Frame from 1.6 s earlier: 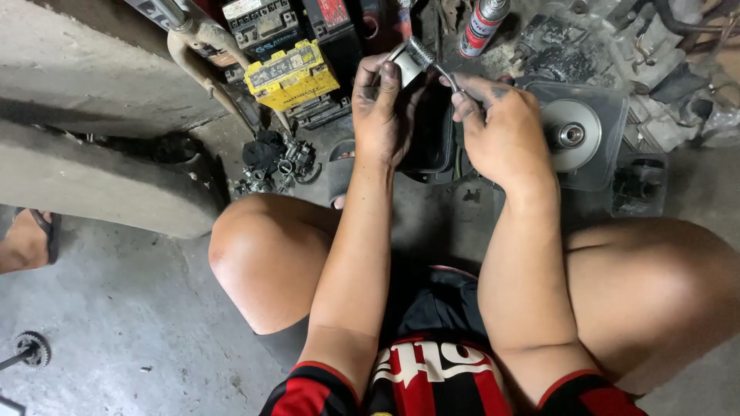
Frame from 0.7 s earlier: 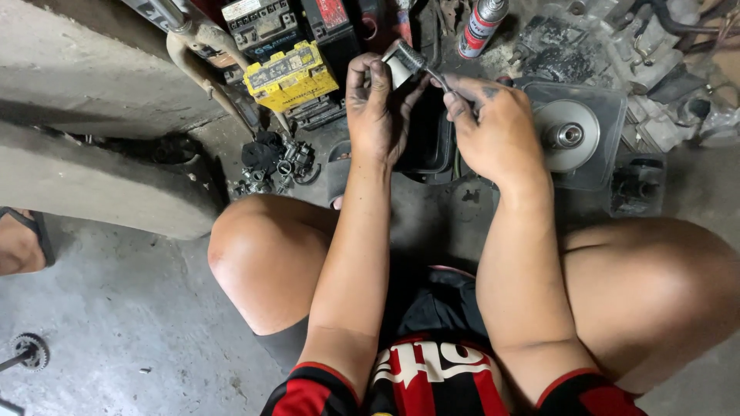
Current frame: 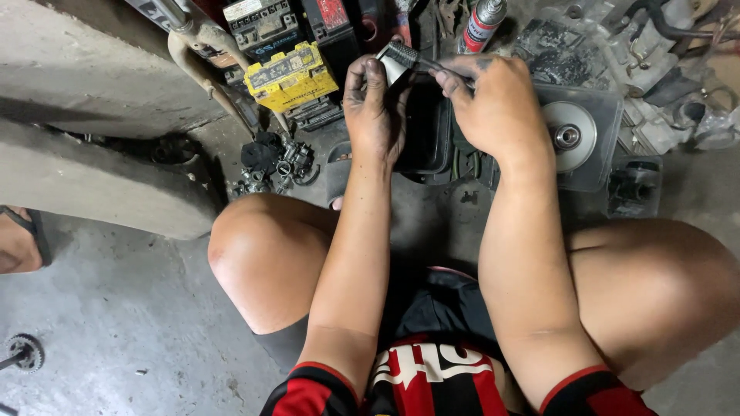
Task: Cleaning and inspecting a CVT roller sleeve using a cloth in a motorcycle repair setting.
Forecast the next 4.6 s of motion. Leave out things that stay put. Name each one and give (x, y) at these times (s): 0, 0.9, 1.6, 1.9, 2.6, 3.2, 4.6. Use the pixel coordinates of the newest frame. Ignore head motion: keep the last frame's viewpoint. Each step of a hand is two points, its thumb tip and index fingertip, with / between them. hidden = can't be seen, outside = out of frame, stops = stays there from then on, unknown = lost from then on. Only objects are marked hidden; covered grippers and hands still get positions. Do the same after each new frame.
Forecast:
flanged metal sleeve: (394, 64) (404, 62) (409, 66) (409, 65) (410, 64) (407, 71) (412, 68)
left hand: (370, 69)/(378, 65) (382, 66)/(396, 51) (390, 71)/(391, 65) (389, 70)/(390, 67) (392, 72)/(391, 68) (382, 77)/(395, 64) (403, 71)/(408, 79)
right hand: (447, 78)/(446, 66) (453, 82)/(451, 73) (455, 84)/(453, 77) (460, 83)/(458, 72) (458, 82)/(458, 72) (454, 79)/(451, 87) (456, 80)/(455, 90)

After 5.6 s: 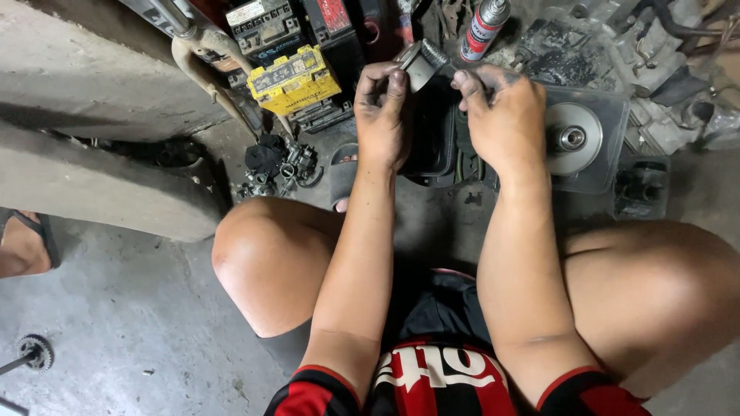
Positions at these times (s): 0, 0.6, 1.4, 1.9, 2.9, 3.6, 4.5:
green-handled toothbrush: (462, 76) (455, 79) (458, 77) (459, 78) (451, 80) (454, 78) (450, 85)
left hand: (401, 79)/(400, 74) (399, 77)/(399, 62) (404, 78)/(398, 66) (410, 81)/(400, 71) (413, 79)/(401, 59) (404, 76)/(405, 52) (407, 81)/(408, 49)
right hand: (464, 78)/(461, 83) (453, 81)/(456, 87) (459, 80)/(464, 79) (461, 79)/(467, 76) (448, 82)/(453, 85) (455, 82)/(456, 88) (450, 88)/(454, 91)

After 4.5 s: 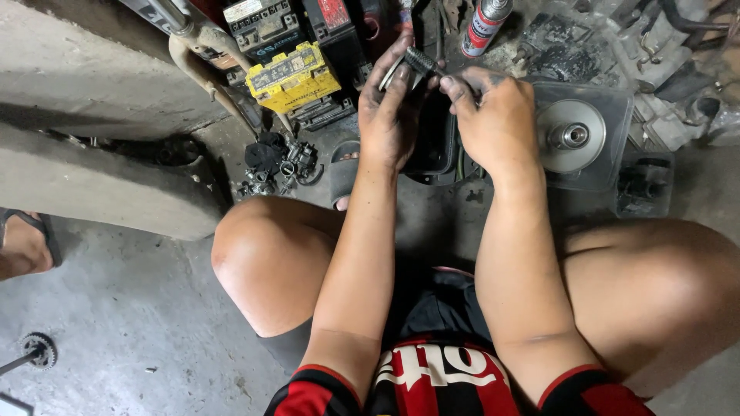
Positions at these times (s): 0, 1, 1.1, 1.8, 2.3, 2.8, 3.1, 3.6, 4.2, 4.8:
green-handled toothbrush: (451, 80) (458, 78) (456, 77) (455, 77) (451, 77) (460, 74) (457, 76) (459, 76) (464, 74) (472, 70)
left hand: (406, 76)/(407, 43) (407, 77)/(404, 60) (404, 75)/(402, 55) (401, 76)/(399, 63) (405, 75)/(403, 43) (405, 80)/(402, 43) (412, 77)/(409, 43) (407, 80)/(402, 38) (402, 78)/(409, 46) (375, 68)/(412, 52)
right hand: (451, 83)/(455, 86) (459, 81)/(461, 84) (457, 80)/(460, 86) (455, 82)/(459, 87) (453, 81)/(455, 85) (461, 78)/(468, 74) (457, 82)/(463, 79) (460, 80)/(463, 81) (465, 77)/(470, 73) (474, 72)/(470, 81)

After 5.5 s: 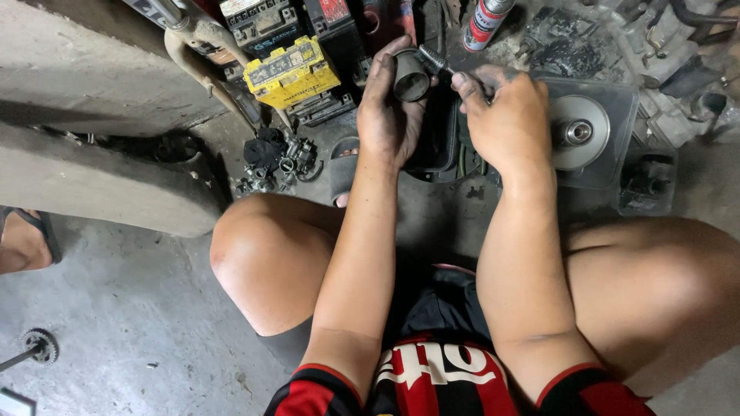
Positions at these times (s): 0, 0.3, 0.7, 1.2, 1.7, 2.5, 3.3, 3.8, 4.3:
flanged metal sleeve: (410, 76) (413, 67) stops
left hand: (383, 59)/(406, 40) (408, 70)/(412, 48) (419, 75)/(413, 48) (420, 75)/(412, 45) (429, 76)/(416, 45) (416, 69)/(418, 39) (423, 73)/(416, 38) stops
right hand: (462, 81)/(479, 76) (463, 80)/(474, 77) (464, 80)/(478, 79) (463, 76)/(469, 81) (464, 78)/(468, 79) (459, 81)/(463, 84) (468, 79)/(472, 82) (465, 75)/(470, 74) (463, 76)/(469, 77)

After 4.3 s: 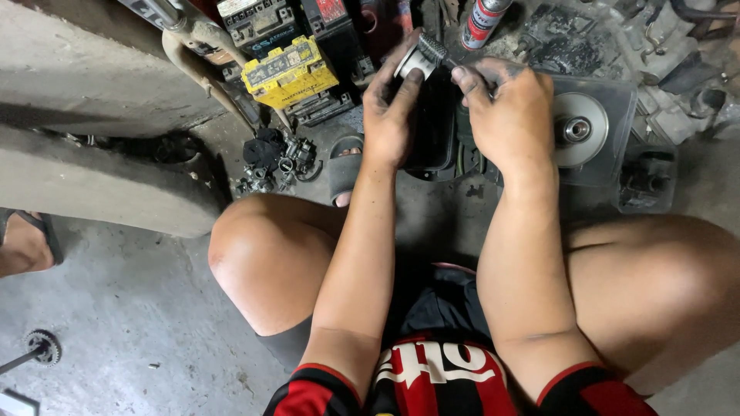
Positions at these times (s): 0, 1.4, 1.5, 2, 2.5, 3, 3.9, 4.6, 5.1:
flanged metal sleeve: (416, 62) (416, 66) (414, 65) (421, 69) (417, 60) (413, 64) (410, 59) (395, 59) (391, 63)
green-handled toothbrush: (460, 70) (461, 74) (460, 76) (459, 76) (473, 70) (460, 73) (473, 69) (430, 161) (429, 161)
left hand: (420, 76)/(417, 39) (426, 76)/(419, 44) (426, 75)/(419, 47) (426, 77)/(423, 52) (418, 68)/(414, 51) (423, 69)/(414, 45) (413, 69)/(405, 38) (355, 65)/(396, 47) (349, 65)/(397, 34)
right hand: (462, 75)/(468, 76) (462, 77)/(465, 80) (458, 80)/(465, 78) (461, 78)/(464, 84) (474, 75)/(478, 78) (465, 76)/(468, 81) (477, 81)/(465, 82) (445, 144)/(443, 135) (445, 133)/(445, 132)

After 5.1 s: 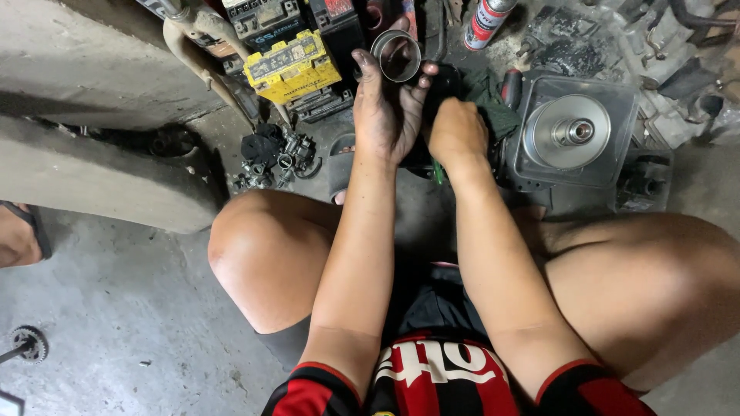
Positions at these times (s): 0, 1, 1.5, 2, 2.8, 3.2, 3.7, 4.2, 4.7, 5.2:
flanged metal sleeve: (398, 55) (409, 57) (464, 76) (476, 77) (483, 67) (506, 58) (509, 65) (513, 69) (504, 75) (497, 76)
dark green cloth: (489, 104) (481, 99) (519, 62) (524, 79) (511, 71) (531, 67) (519, 68) (526, 73) (519, 70) (517, 72)
left hand: (356, 56)/(404, 26) (381, 52)/(416, 39) (497, 109)/(480, 49) (510, 114)/(493, 49) (503, 89)/(489, 39) (487, 66)/(502, 49) (518, 117)/(495, 52) (508, 106)/(508, 40) (512, 104)/(511, 45) (511, 116)/(500, 33)
right hand: (448, 129)/(448, 128) (502, 102)/(511, 96) (530, 77)/(544, 50) (527, 83)/(532, 62) (493, 119)/(508, 43) (508, 90)/(530, 32) (525, 73)/(536, 31) (528, 79)/(546, 45) (520, 78)/(540, 41) (511, 94)/(536, 46)

